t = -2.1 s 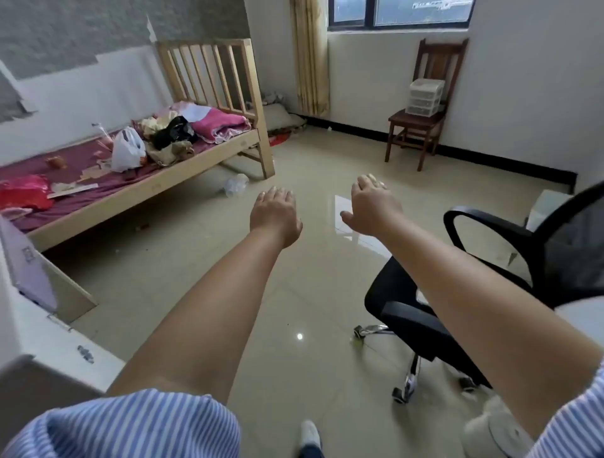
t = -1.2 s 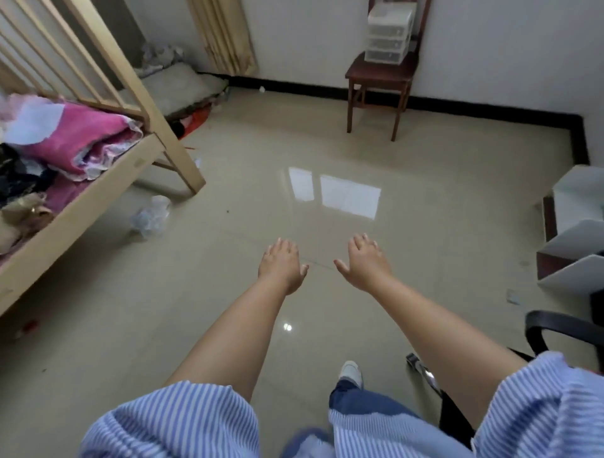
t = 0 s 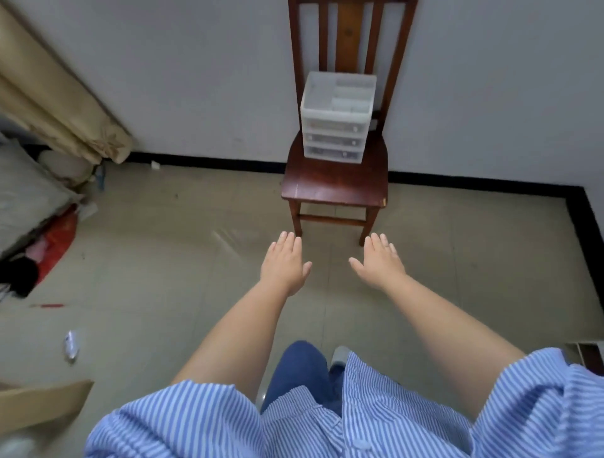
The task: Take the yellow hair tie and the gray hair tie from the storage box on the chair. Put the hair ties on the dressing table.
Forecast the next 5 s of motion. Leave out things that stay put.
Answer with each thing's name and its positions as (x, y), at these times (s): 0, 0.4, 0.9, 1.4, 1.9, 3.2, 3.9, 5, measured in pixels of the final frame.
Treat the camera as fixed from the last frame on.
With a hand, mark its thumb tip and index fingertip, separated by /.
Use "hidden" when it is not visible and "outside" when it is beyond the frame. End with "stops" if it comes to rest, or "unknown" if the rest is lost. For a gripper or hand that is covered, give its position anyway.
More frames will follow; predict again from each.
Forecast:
yellow hair tie: hidden hidden hidden hidden (325, 128) (311, 133) (420, 105) hidden
gray scrunchie hair tie: hidden hidden hidden hidden (337, 129) (337, 135) (466, 87) hidden
clear plastic drawer: (333, 155) (333, 155) (333, 155) (339, 146) (339, 156) (336, 143) hidden hidden
left hand: (308, 257)/(295, 231) (289, 150)/(283, 136) (308, 125)/(307, 118) (313, 120)/(308, 120) (312, 134)/(318, 128) (302, 140)/(305, 136) (417, 98)/(420, 105) unknown
right hand: (350, 257)/(368, 235) (332, 157)/(346, 148) (334, 145)/(340, 151) (334, 140)/(336, 140) (333, 168)/(331, 173) (338, 145)/(338, 144) (474, 100)/(473, 111) unknown

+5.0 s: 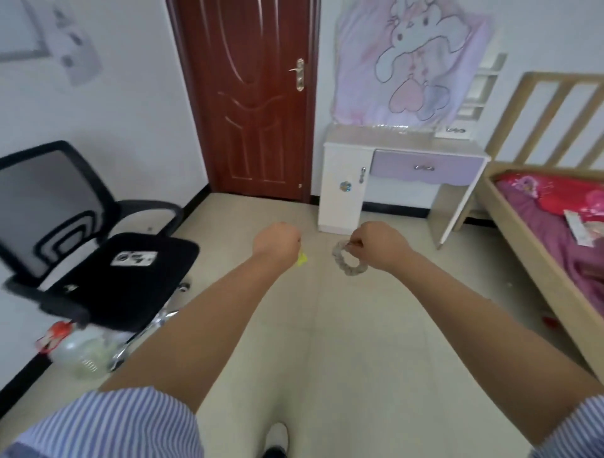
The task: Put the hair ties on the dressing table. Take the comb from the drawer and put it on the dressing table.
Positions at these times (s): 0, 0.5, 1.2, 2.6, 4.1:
yellow hair tie: (301, 258) (341, 169) (347, 132) (347, 137) (347, 137)
gray scrunchie hair tie: (349, 258) (372, 171) (367, 131) (356, 140) (356, 140)
purple-fronted wooden drawer: (425, 168) (425, 168) (425, 168) (424, 172) (426, 190)
left hand: (291, 239)/(293, 241) (337, 157)/(339, 162) (345, 123)/(345, 127) (398, 157)/(392, 151) (398, 175)/(397, 178)
right hand: (349, 240)/(358, 255) (374, 161)/(378, 170) (370, 124)/(370, 128) (416, 172)/(419, 169) (421, 178)/(417, 176)

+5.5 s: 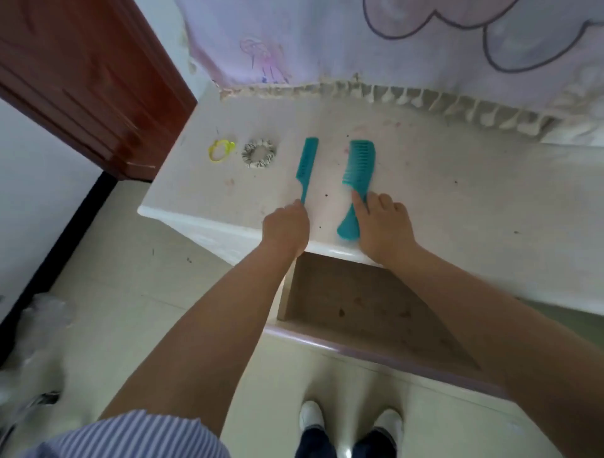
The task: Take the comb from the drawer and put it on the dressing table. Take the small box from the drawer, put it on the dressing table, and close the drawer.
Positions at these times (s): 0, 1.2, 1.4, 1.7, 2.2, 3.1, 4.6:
purple-fronted wooden drawer: (434, 354) (434, 354) (434, 354) (434, 354) (434, 354) (467, 370) (467, 298)
small pale green box: hidden (530, 335) (536, 341) (509, 362) (478, 225) (480, 204) (480, 204)
left hand: (294, 221)/(294, 200) (478, 329)/(473, 324) (482, 325)/(478, 333) (444, 366)/(444, 371) (435, 265)/(425, 270) (468, 389)/(455, 307) (442, 241)/(399, 208)
right hand: (363, 221)/(358, 186) (553, 327)/(583, 334) (560, 344)/(577, 365) (545, 381)/(551, 363) (515, 222)/(536, 207) (507, 393)/(517, 346) (536, 348)/(575, 312)

